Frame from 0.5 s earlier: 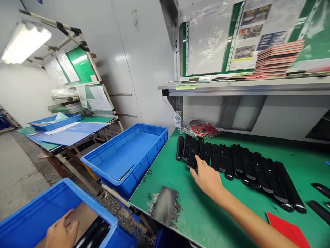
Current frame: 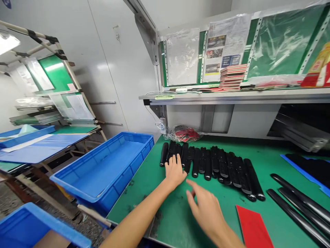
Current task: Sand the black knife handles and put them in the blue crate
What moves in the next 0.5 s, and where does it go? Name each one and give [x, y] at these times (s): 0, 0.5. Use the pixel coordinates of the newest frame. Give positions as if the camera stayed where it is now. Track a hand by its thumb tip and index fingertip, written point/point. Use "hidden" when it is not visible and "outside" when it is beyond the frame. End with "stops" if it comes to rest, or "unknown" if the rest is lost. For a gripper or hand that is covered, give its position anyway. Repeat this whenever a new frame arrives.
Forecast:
left hand: [184, 171]/[179, 154] [177, 160]/[172, 155]
right hand: [190, 191]/[185, 181] [212, 232]/[200, 219]

